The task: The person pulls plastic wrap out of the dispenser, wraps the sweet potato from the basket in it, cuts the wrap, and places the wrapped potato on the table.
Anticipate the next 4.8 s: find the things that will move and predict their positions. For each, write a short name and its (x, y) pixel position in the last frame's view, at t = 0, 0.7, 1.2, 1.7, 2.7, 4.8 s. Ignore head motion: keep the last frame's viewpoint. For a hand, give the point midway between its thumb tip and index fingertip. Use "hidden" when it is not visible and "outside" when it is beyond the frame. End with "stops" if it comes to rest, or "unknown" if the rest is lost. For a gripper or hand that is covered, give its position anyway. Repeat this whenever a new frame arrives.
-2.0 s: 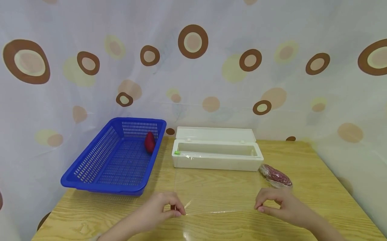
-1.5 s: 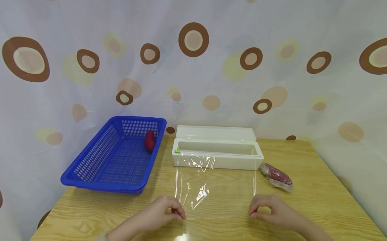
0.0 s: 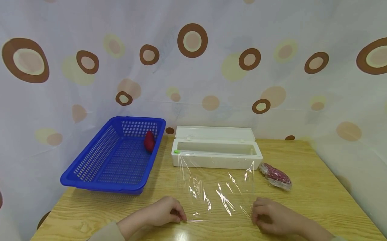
left hand: (190, 217) (186, 212) (185, 184) (171, 147) (160, 126) unknown

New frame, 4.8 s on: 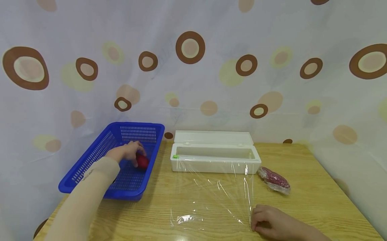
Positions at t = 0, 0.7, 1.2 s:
purple-red sweet potato: hidden (140, 161) (141, 152)

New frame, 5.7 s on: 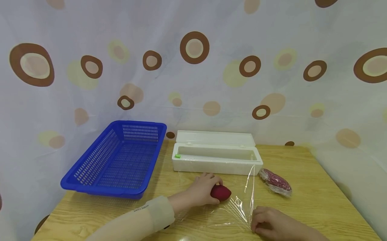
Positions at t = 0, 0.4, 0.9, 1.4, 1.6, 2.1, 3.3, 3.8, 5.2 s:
purple-red sweet potato: (218, 193) (218, 194) (214, 193) (214, 193) (214, 193) (214, 193) (214, 188) (214, 188) (213, 183)
clear plastic wrap sheet: (218, 200) (218, 201) (217, 199) (216, 197) (216, 197) (216, 197) (216, 190) (216, 183) (213, 179)
left hand: (227, 191) (227, 191) (219, 192) (201, 202) (195, 210) (184, 223) (187, 199) (188, 181) (187, 169)
right hand: (257, 227) (258, 226) (258, 227) (257, 226) (257, 226) (257, 227) (259, 212) (258, 193) (251, 174)

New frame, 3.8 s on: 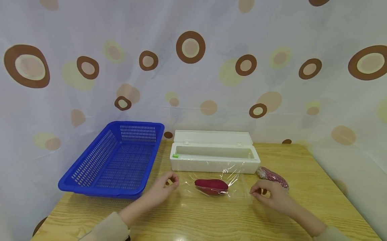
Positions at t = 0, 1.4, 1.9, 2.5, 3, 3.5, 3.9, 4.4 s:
purple-red sweet potato: (212, 187) (211, 182) (211, 182) (211, 182) (211, 183) (211, 182) (211, 180) (211, 177)
left hand: (186, 181) (185, 168) unknown
right hand: (255, 191) (249, 172) (248, 175) (248, 171) (233, 178) (225, 181) (224, 179) (222, 178)

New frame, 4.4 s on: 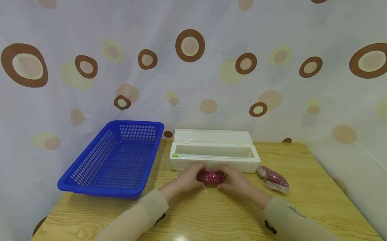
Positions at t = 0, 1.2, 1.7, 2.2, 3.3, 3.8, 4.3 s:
clear plastic wrap sheet: (212, 174) (210, 171) (210, 171) (209, 173) (200, 174) stops
left hand: (214, 176) (213, 171) (208, 170) (194, 156) (184, 150) stops
right hand: (222, 177) (222, 171) (222, 171) (222, 171) (225, 163) (229, 161) (226, 158)

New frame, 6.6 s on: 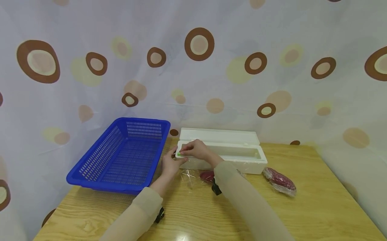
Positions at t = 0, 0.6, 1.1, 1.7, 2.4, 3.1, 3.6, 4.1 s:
green slide cutter: (180, 153) (181, 153) (183, 153) (184, 153) (187, 153) (189, 152) (194, 153) (195, 153)
right hand: (188, 152) (189, 152) (192, 152) (193, 152) (194, 153) (197, 153) (200, 152) (201, 154)

